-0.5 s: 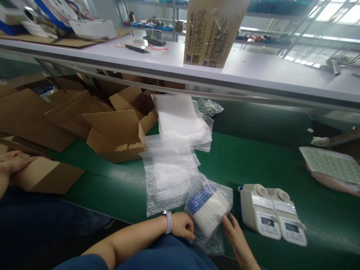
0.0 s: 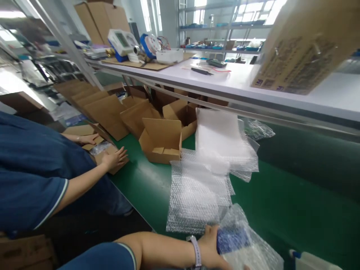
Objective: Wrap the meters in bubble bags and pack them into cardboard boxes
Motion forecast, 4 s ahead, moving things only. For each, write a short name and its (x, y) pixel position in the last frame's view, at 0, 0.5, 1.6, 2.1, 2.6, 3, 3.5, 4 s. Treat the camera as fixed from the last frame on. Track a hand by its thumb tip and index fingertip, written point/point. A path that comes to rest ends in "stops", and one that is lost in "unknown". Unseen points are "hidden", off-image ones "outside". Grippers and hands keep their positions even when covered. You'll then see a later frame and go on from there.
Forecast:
white and blue meter: (241, 249) (196, 160) (156, 144) (153, 143) (141, 152) (136, 145) (136, 145) hidden
white and blue meter: (315, 263) (315, 263) (315, 263) (315, 263) (315, 263) (315, 263) outside outside
bubble wrap bag: (245, 241) (197, 161) (157, 144) (154, 143) (142, 151) (136, 144) (136, 144) hidden
bubble wrap bag: hidden hidden hidden hidden hidden (177, 199) (190, 191) (215, 213)
small cardboard box: (161, 142) (161, 142) (159, 133) (157, 132) (133, 147) (138, 142) (138, 142) hidden
left hand: outside/(219, 227) (183, 171)/(185, 160) (111, 154)/(111, 148) (94, 148)/(109, 153) (148, 149)/(149, 143) (176, 196)/(180, 195) (193, 207)/(196, 201) (232, 224)/(230, 214)

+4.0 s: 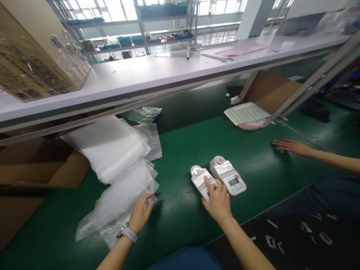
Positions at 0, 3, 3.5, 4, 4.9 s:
white and blue meter: (204, 184) (161, 221) (183, 213) (189, 204) (190, 227)
bubble wrap bag: (127, 218) (122, 236) (122, 236) (129, 228) (145, 210)
left hand: (153, 203)/(153, 196) (153, 214)/(158, 210) (166, 223)/(162, 208) (141, 218)/(142, 221) (185, 192)/(190, 193)
right hand: (206, 197)/(206, 178) (173, 221)/(174, 205) (177, 225)/(189, 188) (189, 209)/(194, 185) (190, 236)/(191, 202)

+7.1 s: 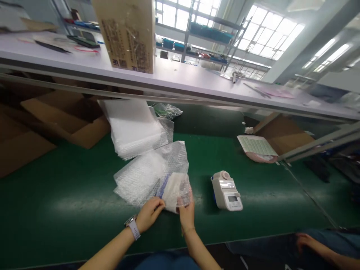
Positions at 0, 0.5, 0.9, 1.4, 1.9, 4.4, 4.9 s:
white and blue meter: (174, 191) (177, 197) (175, 201) (184, 199) (190, 190) hidden hidden
bubble wrap bag: (174, 178) (181, 183) (182, 188) (185, 188) (188, 184) hidden hidden
small cardboard box: (70, 119) (70, 119) (70, 119) (70, 119) (70, 119) (31, 110) outside
left hand: (164, 205)/(164, 209) (168, 218)/(167, 220) (156, 209)/(161, 195) (167, 193)/(171, 190) (174, 188)/(171, 177) (59, 122)/(50, 118) (9, 137)/outside
right hand: (180, 197)/(189, 188) (189, 224)/(189, 217) (187, 212)/(190, 203) (193, 192)/(185, 194) (197, 187)/(189, 189) unknown

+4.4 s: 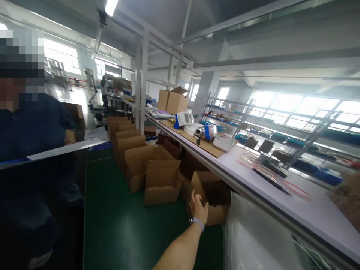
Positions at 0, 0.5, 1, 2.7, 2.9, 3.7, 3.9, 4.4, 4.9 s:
white and blue meter: hidden hidden (157, 254) hidden (109, 232) hidden hidden hidden hidden
bubble wrap bag: hidden hidden (157, 252) hidden (111, 231) hidden hidden hidden hidden
small cardboard box: (209, 199) (192, 198) (163, 229) hidden (101, 215) hidden hidden hidden hidden
left hand: (205, 203)/(203, 197) (182, 203)/(184, 188) (139, 235)/(146, 219) unknown

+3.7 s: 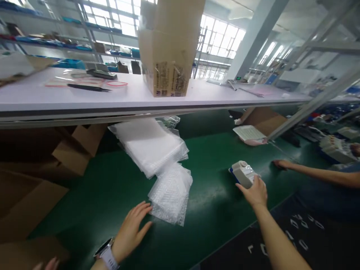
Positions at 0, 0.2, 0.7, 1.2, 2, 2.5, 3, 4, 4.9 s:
white and blue meter: (245, 175) (245, 175) (242, 187) (240, 183) (237, 193) (228, 202) (242, 207) (247, 213) (251, 208)
bubble wrap bag: (171, 193) (171, 193) (171, 193) (171, 193) (171, 193) (171, 193) (180, 188) (192, 189) (195, 190)
left hand: (150, 221)/(154, 208) (165, 226)/(174, 211) (202, 209)/(200, 193) (252, 195)/(250, 182) (248, 203)/(239, 184) (210, 222)/(208, 207) (189, 232)/(191, 211) (206, 190)/(201, 196) unknown
right hand: (237, 182)/(254, 175) (243, 178)/(258, 169) (251, 195)/(244, 185) (247, 189)/(244, 179) (243, 198)/(235, 196) (242, 205)/(231, 205) (245, 212)/(227, 211) (267, 221)/(251, 216) (267, 213)/(254, 208)

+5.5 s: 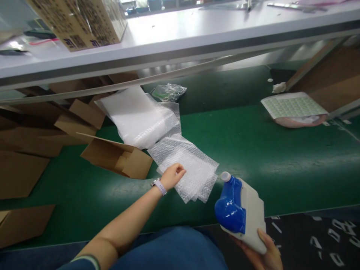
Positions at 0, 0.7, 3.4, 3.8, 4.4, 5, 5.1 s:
white and blue meter: (241, 210) (239, 209) (53, 172) (74, 169) (94, 165) (116, 164) (112, 165)
bubble wrap bag: (187, 171) (188, 171) (128, 169) (117, 160) (132, 164) (139, 160) (138, 161)
left hand: (186, 173)/(184, 175) (197, 175)/(193, 175) outside (43, 201)/(80, 198) (103, 188)/(111, 179) (131, 178)/(139, 167) (113, 184)/(121, 176)
right hand: (258, 224)/(250, 212) (257, 223)/(251, 213) (36, 200)/(76, 157) unknown

